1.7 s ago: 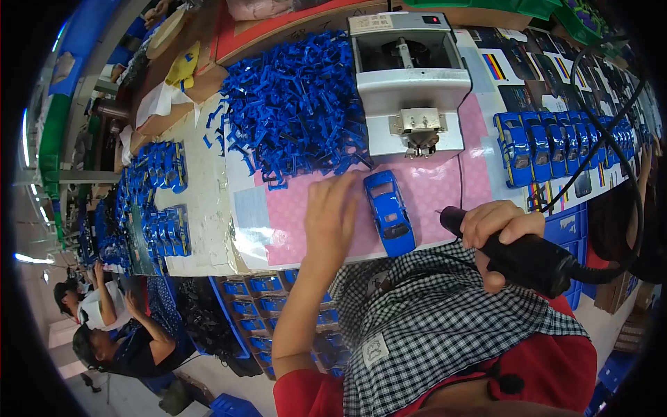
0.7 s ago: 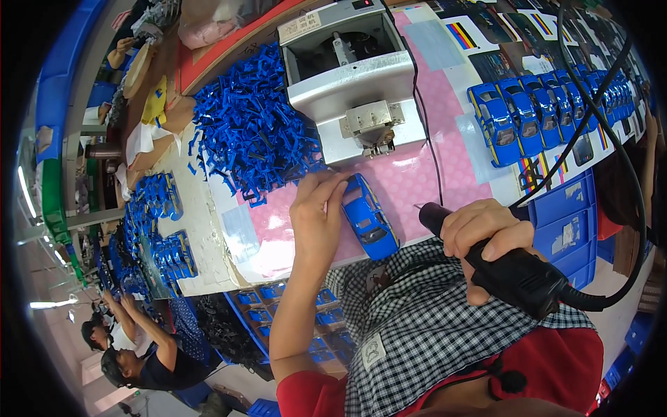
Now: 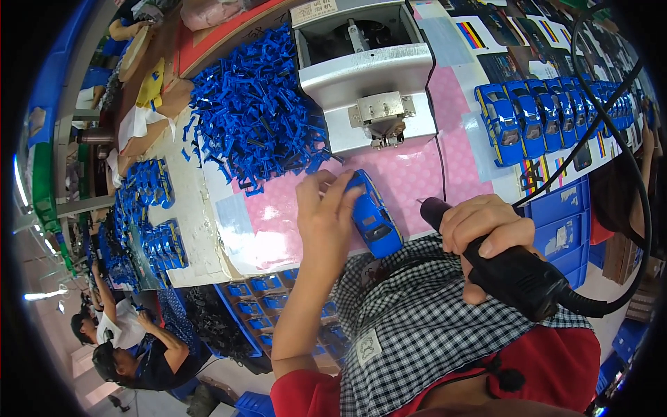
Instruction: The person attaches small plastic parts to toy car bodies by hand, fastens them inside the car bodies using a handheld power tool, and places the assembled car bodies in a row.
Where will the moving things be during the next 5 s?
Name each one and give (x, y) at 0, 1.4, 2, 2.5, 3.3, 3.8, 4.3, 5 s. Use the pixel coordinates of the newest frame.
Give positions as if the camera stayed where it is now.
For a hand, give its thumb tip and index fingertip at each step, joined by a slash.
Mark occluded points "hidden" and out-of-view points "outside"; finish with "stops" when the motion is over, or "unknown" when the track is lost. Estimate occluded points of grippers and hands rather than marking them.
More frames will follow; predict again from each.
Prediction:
black electric screwdriver: (497, 261) (403, 170) (378, 143) (472, 119) (430, 175) (438, 176) (427, 163) (479, 200)
blue toy car body: (372, 214) (373, 236) (370, 242) (370, 236) (361, 237) (357, 237) (349, 235) (174, 243)
left hand: (356, 192)/(348, 173) (372, 199)/(386, 181) (371, 200)/(386, 187) (376, 202)/(392, 186) (374, 200)/(388, 183) (375, 199)/(389, 183) (374, 196)/(387, 182) (208, 231)/(182, 217)
right hand: (464, 312)/(489, 247) (357, 236)/(375, 127) (337, 234)/(318, 165) (501, 196)/(474, 36) (397, 255)/(414, 136) (419, 252)/(426, 135) (387, 230)/(395, 138) (483, 236)/(484, 164)

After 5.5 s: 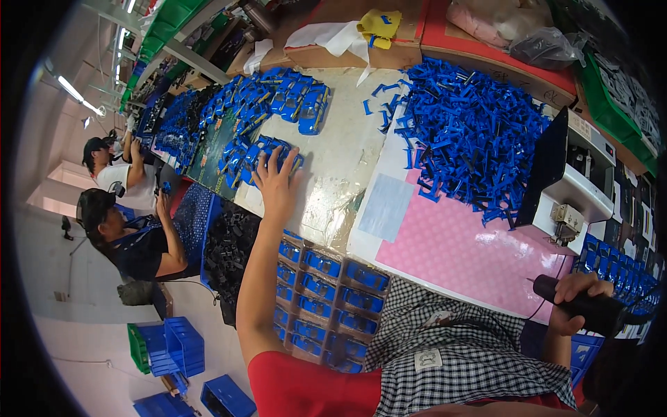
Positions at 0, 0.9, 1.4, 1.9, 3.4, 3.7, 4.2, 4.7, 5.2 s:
black electric screwdriver: (584, 303) (581, 380) (569, 383) (570, 385) (572, 340) (572, 345) (569, 351) (552, 348) (547, 355)
blue toy car body: (289, 163) hidden hidden hidden (336, 173) stops
blue toy car body: hidden (589, 271) (577, 267) (566, 301) (493, 272) stops
left hand: (297, 172)/(292, 148) (527, 282)/(560, 263) (559, 291)/(594, 246) (537, 323)/(584, 285) (489, 229)/(494, 221) (491, 235)/(495, 225) (492, 234)/(498, 225) (482, 241)/(483, 228) (488, 265)/(496, 226)
right hand: (576, 325)/(590, 287) (557, 388)/(586, 366) (553, 381)/(578, 369) (552, 385)/(577, 371) (537, 355)/(575, 324) (541, 362)/(578, 333) (534, 370)/(573, 337) (530, 345)/(555, 328) (527, 351)/(555, 334)

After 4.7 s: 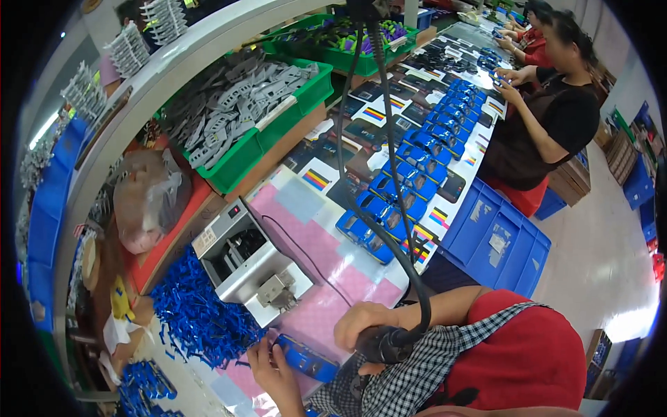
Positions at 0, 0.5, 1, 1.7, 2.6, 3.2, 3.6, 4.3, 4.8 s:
black electric screwdriver: (379, 343) (382, 352) (378, 341) (370, 326) (272, 322) (262, 309) (272, 309) (298, 181) (249, 271)
blue toy car body: (306, 359) (301, 352) (301, 353) (312, 361) (325, 347) stops
left hand: (279, 346)/(272, 338) (305, 346)/(272, 330) (298, 345)/(273, 333) (302, 360)/(292, 330) (304, 332)/(320, 316) stops
right hand: (357, 370)/(347, 347) (360, 374)/(352, 351) (363, 371)/(349, 341) (363, 364)/(340, 329) (285, 363)/(265, 302) (256, 339)/(251, 296) (272, 353)/(258, 308) (298, 149)/(280, 144) (236, 281)/(233, 242)

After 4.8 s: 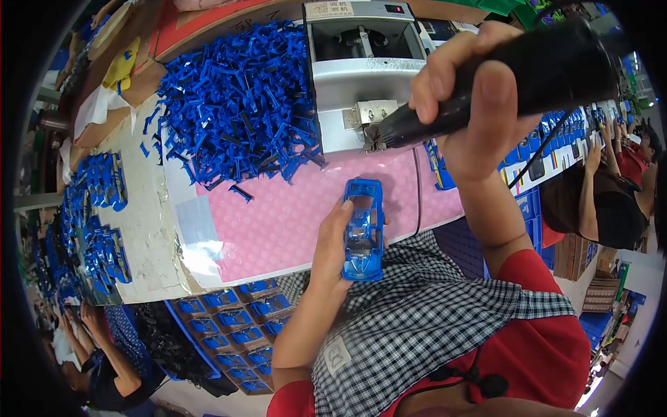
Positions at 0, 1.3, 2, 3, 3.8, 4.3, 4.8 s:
black electric screwdriver: (500, 83) (414, 131) (480, 89) (461, 171) (536, 89) (485, 78) (465, 174)
right hand: (503, 79)/(476, 36) (338, 194)/(342, 148) (519, 91)/(463, 43) (451, 237)/(444, 139) (593, 121)/(567, 67) (502, 64)/(464, 27) (435, 236)/(438, 139)

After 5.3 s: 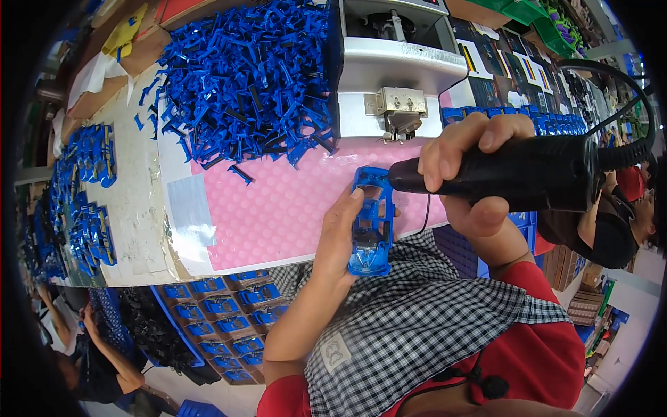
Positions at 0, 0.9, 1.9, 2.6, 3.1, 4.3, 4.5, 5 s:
black electric screwdriver: (502, 174) (540, 153) (541, 135) (505, 163) (480, 182) (492, 208) (496, 211) (515, 243)
blue toy car body: (371, 222) (372, 222) (371, 221) (373, 222) (368, 218) (107, 231) stops
left hand: (357, 188)/(377, 183) (357, 188)/(377, 186) (354, 188)/(374, 184) (357, 189)/(376, 185) (354, 183)/(372, 182) (164, 104)/(159, 75) (160, 94)/(157, 79) (220, 89)/(211, 65)
right hand: (486, 224)/(485, 134) (618, 211)/(578, 125) (528, 179)/(507, 86) (477, 206)/(478, 128) (416, 252)/(413, 170) (498, 238)/(492, 182) (507, 239)/(500, 188) (503, 285)/(516, 232)

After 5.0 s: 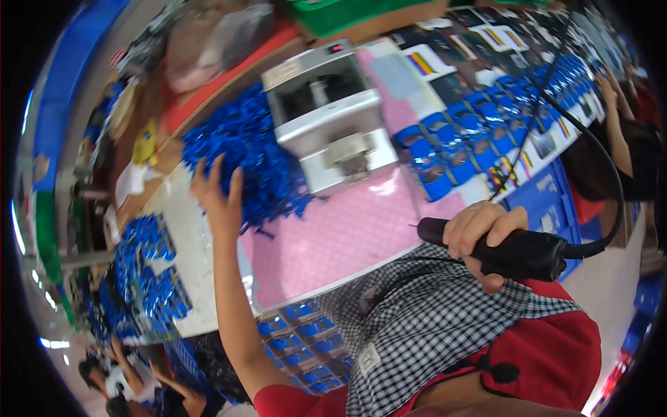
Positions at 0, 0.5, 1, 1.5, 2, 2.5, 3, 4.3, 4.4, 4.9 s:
black electric screwdriver: (497, 247) (529, 237) (536, 231) (535, 243) (528, 236) (521, 253) (498, 255) (481, 265) stops
blue toy car body: (422, 163) (435, 174) (410, 142) (420, 144) (316, 226) (332, 257) stops
small blue plastic spoiler: hidden (430, 248) hidden hidden hidden hidden (406, 257) (310, 231) (309, 229) (304, 248)
left hand: (236, 174)/(221, 158) (445, 204)/(435, 147) (424, 192)/(436, 153) (425, 169)/(442, 134) (332, 255)/(340, 229) (399, 276)/(410, 263) (393, 267)/(394, 256) (307, 234)/(306, 225) (305, 233)/(302, 224) (297, 255)/(298, 237)
right hand: (491, 292)/(497, 235) (520, 269)/(529, 224) (535, 262)/(538, 215) (519, 272)/(530, 227) (532, 271)/(540, 221) (518, 291)/(531, 239) (504, 308)/(514, 242) (460, 309)/(478, 255) (459, 309)/(476, 257) (466, 314)/(482, 256)

